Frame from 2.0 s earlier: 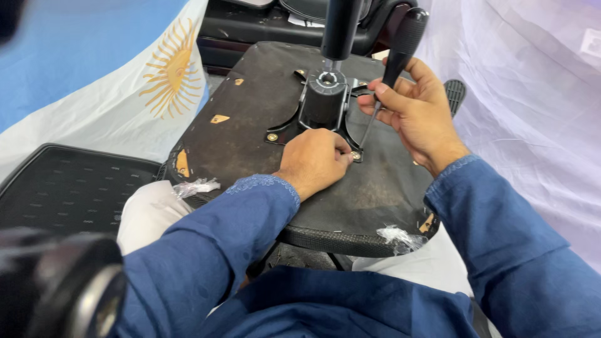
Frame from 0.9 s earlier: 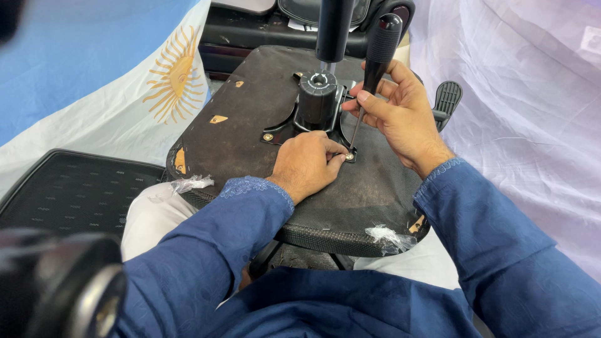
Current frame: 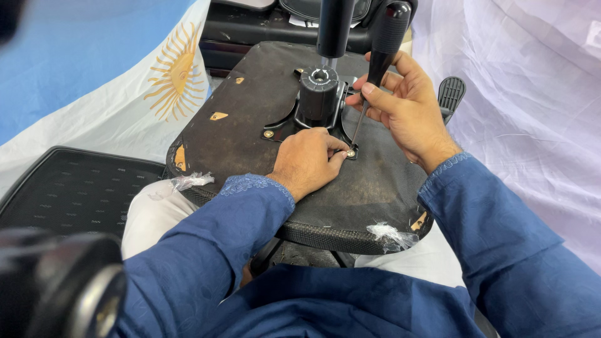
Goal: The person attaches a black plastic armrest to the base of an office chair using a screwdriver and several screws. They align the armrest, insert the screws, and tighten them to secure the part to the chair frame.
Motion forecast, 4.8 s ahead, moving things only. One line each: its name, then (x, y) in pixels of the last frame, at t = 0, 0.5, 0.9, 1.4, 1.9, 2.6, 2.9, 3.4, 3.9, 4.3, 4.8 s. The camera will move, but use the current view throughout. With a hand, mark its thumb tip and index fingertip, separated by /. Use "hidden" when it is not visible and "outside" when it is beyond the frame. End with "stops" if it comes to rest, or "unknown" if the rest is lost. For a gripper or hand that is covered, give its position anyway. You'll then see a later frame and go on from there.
black-handled screwdriver: (376, 71) (373, 79) (365, 83) (360, 87) (360, 87) (366, 86) (376, 84) (372, 87) (370, 84) (373, 85) (360, 86)
left hand: (345, 156)/(345, 154) (350, 141)/(351, 135) (357, 142)/(355, 136) (358, 144)/(353, 143) (354, 147)/(354, 144) (356, 146)/(357, 144) (355, 148)/(356, 144) (355, 149)/(357, 148) (354, 149)/(355, 153) stops
right hand: (367, 86)/(368, 55) (359, 99)/(362, 70) (358, 104)/(352, 67) (351, 110)/(352, 84) (345, 109)/(350, 84) (362, 109)/(349, 91) (359, 106)/(363, 85) (364, 102)/(364, 60) (353, 99)/(364, 78) (358, 104)/(361, 91) (354, 110)/(359, 73)

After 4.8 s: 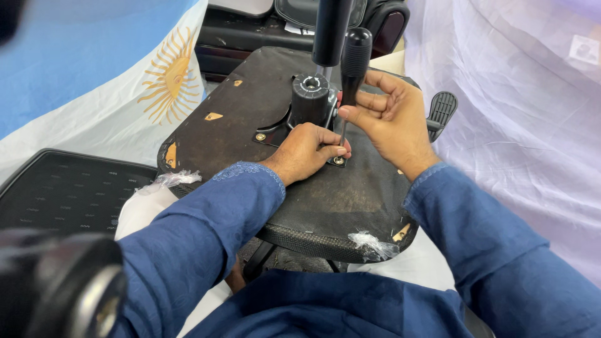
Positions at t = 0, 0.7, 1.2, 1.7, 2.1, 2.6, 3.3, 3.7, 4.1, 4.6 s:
black-handled screwdriver: (350, 89) (352, 87) (370, 88) (381, 76) (395, 90) (389, 93) (386, 79) (371, 82) (367, 82) (352, 86)
left hand: (345, 152)/(348, 153) (342, 150)/(344, 152) (340, 150)/(344, 150) (336, 155)/(336, 147) (339, 155)/(333, 155) (337, 155)/(336, 152) (335, 153)/(335, 151) (334, 151)/(337, 148) (345, 148)/(341, 141) (347, 149)/(341, 141)
right hand: (346, 111)/(349, 76) (352, 107)/(344, 73) (353, 109)/(363, 81) (367, 89)/(369, 79) (382, 96)/(381, 91) (377, 100)/(376, 95) (371, 91)/(373, 81) (359, 97)/(360, 77) (358, 100)/(355, 81) (350, 111)/(353, 80)

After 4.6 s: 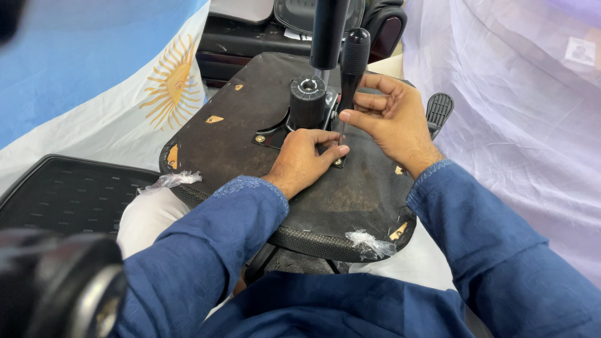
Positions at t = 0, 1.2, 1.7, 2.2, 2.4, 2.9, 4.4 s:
black-handled screwdriver: (348, 89) (358, 92) (352, 94) (364, 91) (365, 86) (380, 140) (379, 105)
black office chair seat with mechanism: (294, 152) (294, 152) (294, 152) (294, 152) (294, 152) (307, 147) (320, 98)
brass mounting screw: (337, 161) (334, 164) (333, 162) (333, 163) (365, 106) stops
left hand: (345, 152)/(339, 145) (343, 152)/(342, 155) (340, 151)/(341, 156) (340, 152)/(343, 154) (341, 153)/(342, 143) (315, 266)/(325, 176) (239, 121)/(244, 134)
right hand: (347, 115)/(349, 83) (350, 110)/(344, 88) (340, 111)/(337, 83) (348, 119)/(352, 93) (354, 104)/(354, 85) (376, 128)/(378, 130) (366, 108)/(379, 95)

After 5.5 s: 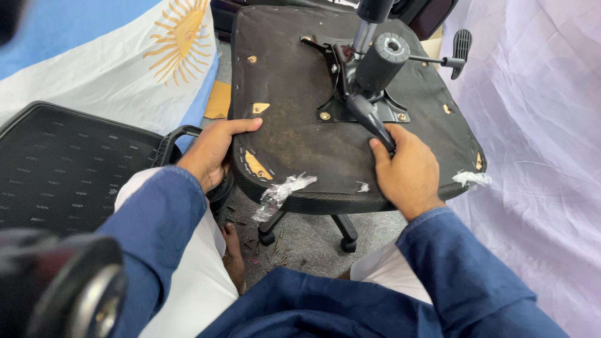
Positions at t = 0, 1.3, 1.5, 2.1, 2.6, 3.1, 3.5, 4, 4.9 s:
black-handled screwdriver: (383, 136) (424, 184) (397, 214) (377, 199) (366, 210) (413, 190) (341, 137) (371, 131) (212, 174)
black office chair seat with mechanism: (347, 103) (348, 101) (355, 101) (351, 95) (352, 102) (357, 103) (353, 99) (370, 98) (306, 118)
black plastic loop armrest: (188, 150) (188, 150) (188, 150) (188, 150) (188, 150) (188, 150) (188, 150) (188, 150) (165, 168)
left hand: (254, 123)/(261, 126) (271, 127)/(278, 135) (240, 124)/(267, 135) (293, 170)/(293, 164) (294, 174)/(291, 157) (290, 137)/(290, 141) (276, 124)/(287, 134) (291, 144)/(292, 145) (189, 185)/(173, 190)
right hand: (372, 141)/(380, 131) (405, 158)/(426, 165) (398, 175)/(393, 195) (362, 158)/(347, 171) (362, 169)/(350, 178) (375, 170)/(402, 178) (329, 142)/(334, 139) (355, 142)/(355, 130) (206, 183)/(212, 188)

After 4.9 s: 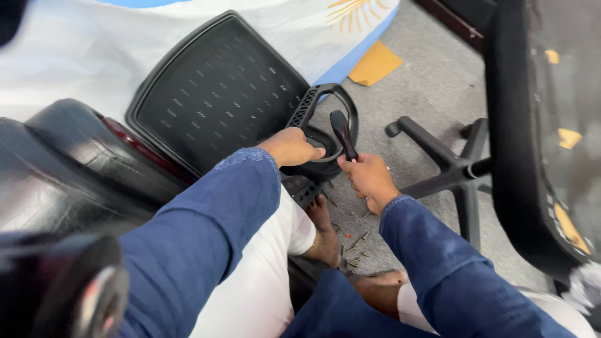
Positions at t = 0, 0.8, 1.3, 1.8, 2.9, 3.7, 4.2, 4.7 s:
black-handled screwdriver: (350, 152) (315, 127) (344, 139) (356, 156) (369, 122) (307, 139) (300, 155) (346, 145)
black plastic loop armrest: (294, 138) (294, 138) (294, 138) (294, 138) (292, 111) (287, 90) (269, 100) (292, 85)
black plastic loop armrest: (319, 136) (316, 115) (333, 115) (338, 121) (341, 108) (327, 113) (324, 127) (319, 139)
left hand: (320, 153)/(298, 150) (293, 144)/(287, 146) (316, 151)/(311, 155) (325, 171)/(321, 168) (298, 118)/(279, 111) (313, 93)/(290, 75) (296, 106)/(282, 88) (327, 96)/(305, 72)
right hand: (339, 160)/(345, 168) (301, 138)/(305, 138) (326, 144)/(332, 151) (332, 163)/(344, 166) (337, 132)/(358, 129) (285, 143)/(297, 145) (291, 147)/(296, 157) (330, 144)/(333, 159)

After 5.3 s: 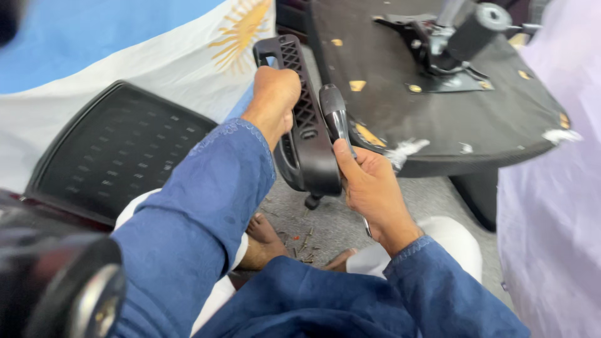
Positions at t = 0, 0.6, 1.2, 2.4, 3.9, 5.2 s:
black-handled screwdriver: (343, 141) (419, 143) (430, 142) (418, 126) (394, 88) (399, 90)
black office chair seat with mechanism: (434, 80) (434, 80) (434, 80) (447, 81) (439, 87) (446, 86)
black plastic loop armrest: (293, 115) (337, 91) (334, 92) (336, 87) (340, 108) (348, 116)
left hand: (285, 88)/(290, 86) (344, 59)/(342, 62) (367, 83)/(314, 70) (352, 90)/(324, 69) (364, 109)/(321, 79) (361, 108)/(338, 71)
right hand: (340, 142)/(339, 169) (374, 152)/(395, 148) (394, 148)/(413, 151) (395, 132)/(415, 135) (371, 114)/(381, 99) (378, 125)/(395, 106)

